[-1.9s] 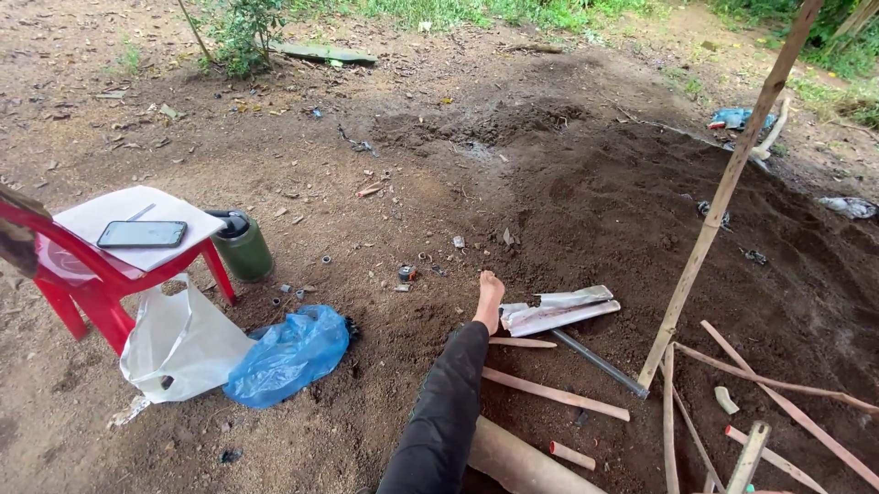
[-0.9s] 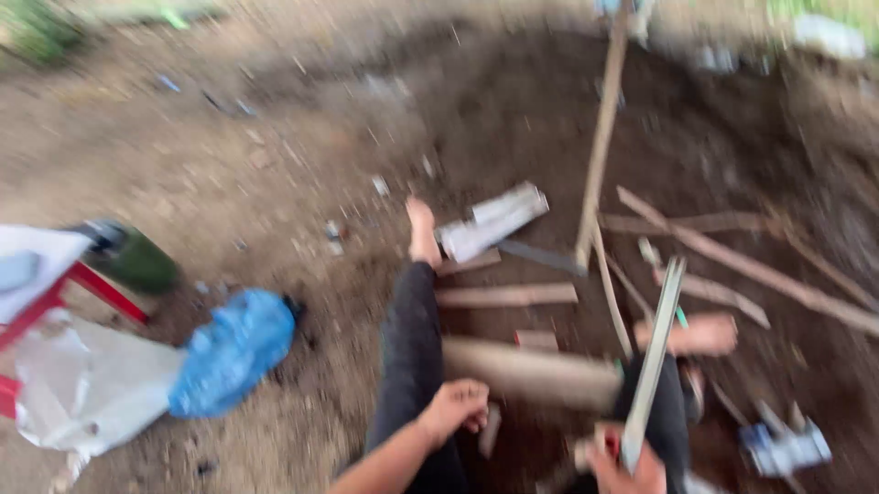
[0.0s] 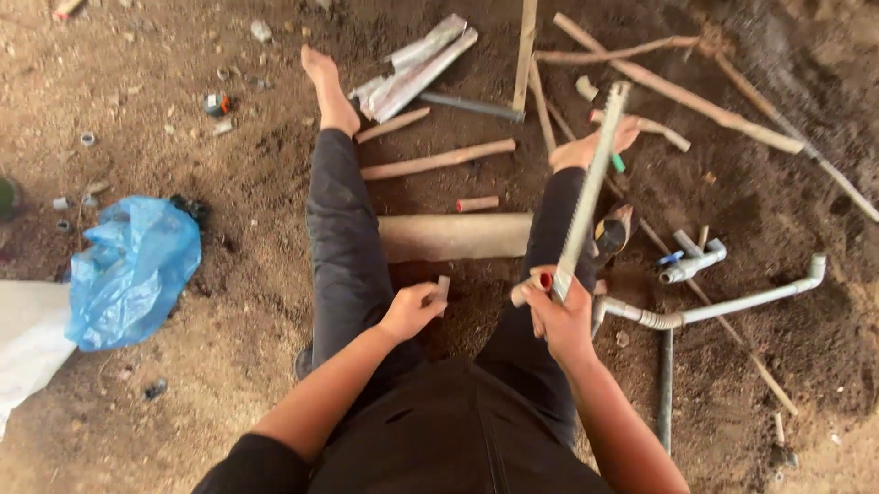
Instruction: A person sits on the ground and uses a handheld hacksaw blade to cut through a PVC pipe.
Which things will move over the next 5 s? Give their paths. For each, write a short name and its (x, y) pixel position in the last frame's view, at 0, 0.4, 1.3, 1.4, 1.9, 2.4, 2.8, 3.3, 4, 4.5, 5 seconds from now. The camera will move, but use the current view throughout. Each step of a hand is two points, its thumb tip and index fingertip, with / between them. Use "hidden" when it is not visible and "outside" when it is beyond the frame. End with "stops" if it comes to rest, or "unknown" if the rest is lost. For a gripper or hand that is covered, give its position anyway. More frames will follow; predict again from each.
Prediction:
hacksaw blade: (591, 189) (492, 240) (435, 263) (432, 266) (429, 264) (425, 260) (415, 239) (422, 254) (429, 268) (418, 254) (414, 249)
short pinkish PVC pipe piece with red interior: (532, 287) (468, 309) (402, 255) (404, 258) (399, 257) (407, 260) (407, 258) (415, 275) (410, 265) stops
left hand: (442, 305)/(443, 295) (466, 332)/(465, 310) (410, 262)/(403, 260) (408, 261)/(402, 261) (409, 258)/(404, 258) (410, 263)/(408, 262) (416, 261)/(408, 256) (413, 274)/(413, 274) (407, 269)/(409, 271) (412, 271)/(405, 267) (413, 271)/(402, 265)
right hand: (526, 291)/(532, 276) (466, 303)/(472, 302) (459, 310)/(459, 315) (456, 310)/(458, 318) (456, 305)/(460, 315) (448, 302)/(453, 313) (436, 286)/(440, 294) (440, 297)/(445, 306) (447, 313)/(450, 324) (441, 297)/(446, 305) (439, 293)/(444, 299)

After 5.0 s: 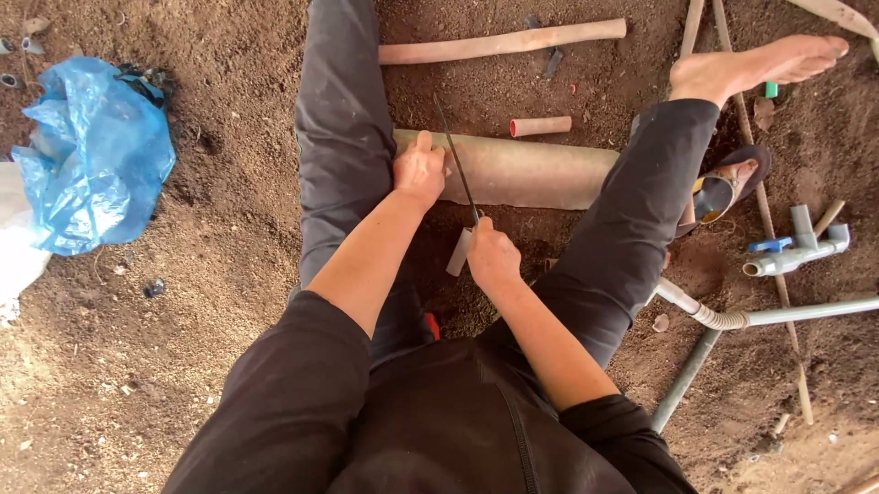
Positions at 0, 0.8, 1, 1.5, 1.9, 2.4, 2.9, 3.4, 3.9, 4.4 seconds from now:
hacksaw blade: (457, 161) (457, 148) (454, 153) (461, 165) (451, 131) (457, 163) (512, 225) (509, 225) (490, 203) (489, 198)
short pinkish PVC pipe piece with red interior: (437, 163) (437, 162) (434, 164) (441, 153) (438, 151) (439, 154) (446, 183) (474, 251) (458, 200) (469, 203)
left hand: (448, 173)/(435, 162) (445, 169)/(433, 162) (442, 168)/(429, 162) (443, 168)/(431, 159) (442, 168)/(428, 159) (439, 165)/(427, 158) (444, 195)/(433, 191) (467, 260)/(472, 255) (454, 200)/(460, 198) (462, 202)/(468, 204)
right hand: (479, 233)/(483, 240) (475, 223)/(474, 227) (473, 237)/(472, 236) (481, 243)/(479, 243) (470, 217)/(470, 218) (475, 238)/(478, 237) (503, 296)/(507, 310) (505, 301)/(507, 306) (497, 282)/(499, 283) (495, 275)/(496, 280)

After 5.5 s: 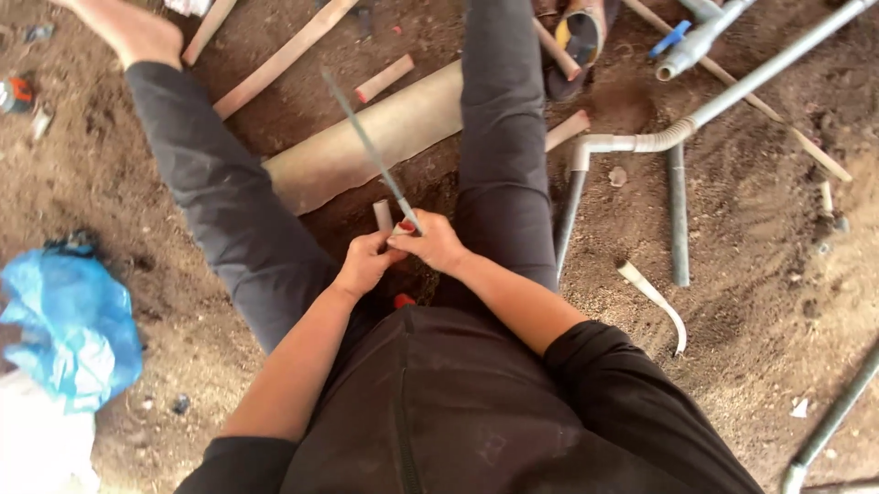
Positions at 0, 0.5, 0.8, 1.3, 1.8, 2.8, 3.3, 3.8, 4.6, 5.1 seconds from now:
hacksaw blade: (371, 148) (402, 137) (396, 165) (370, 193) (370, 196) (369, 199) (342, 178) (339, 179) (371, 196) (336, 168)
short pinkish PVC pipe piece with red interior: (400, 232) (412, 225) (393, 221) (337, 193) (344, 194) stops
left hand: (408, 253)/(404, 245) (412, 249)/(398, 232) (394, 227)/(385, 224) (345, 187)/(334, 195) (356, 194)/(347, 199) (356, 192)/(351, 195) (358, 194)/(350, 194) (351, 191)/(345, 195) (357, 194)/(348, 191) (360, 196)/(348, 193)
right hand: (391, 243)/(401, 236) (396, 228)/(411, 228) (404, 232)/(413, 225) (423, 245)/(427, 249) (418, 243)/(427, 249) (418, 250)/(430, 258) (394, 236)/(400, 237) (390, 242)/(394, 246) (420, 242)/(429, 252) (392, 216)/(397, 220)

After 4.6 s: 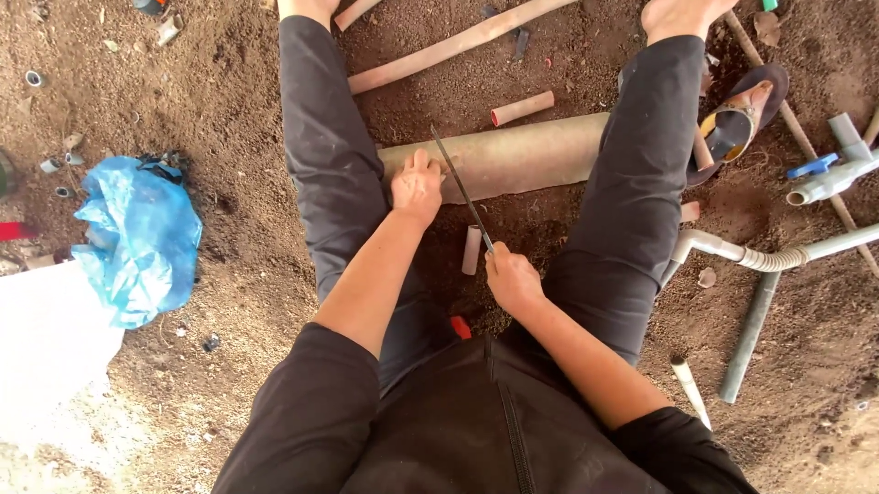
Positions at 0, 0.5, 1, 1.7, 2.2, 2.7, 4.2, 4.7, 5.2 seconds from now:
hacksaw blade: (461, 188) (439, 149) (438, 146) (463, 183) (462, 197) (468, 193) (468, 189) (461, 196) (463, 198)
short pinkish PVC pipe piece with red interior: (435, 173) (435, 173) (434, 168) (447, 178) (454, 180) (438, 165) (436, 169) (435, 175) (434, 176)
left hand: (441, 178)/(434, 172) (441, 180)/(433, 174) (441, 170)/(431, 169) (438, 177)/(433, 186) (445, 185)/(439, 190) (436, 179)/(426, 166) (442, 181)/(433, 172) stops
right hand: (493, 250)/(497, 262) (476, 216)/(477, 221) (473, 214)/(476, 222) (484, 253)/(488, 256) (474, 245)/(484, 260) (492, 254)/(496, 266) (491, 254)/(496, 268) (491, 257)/(498, 271) (493, 269)/(502, 275)

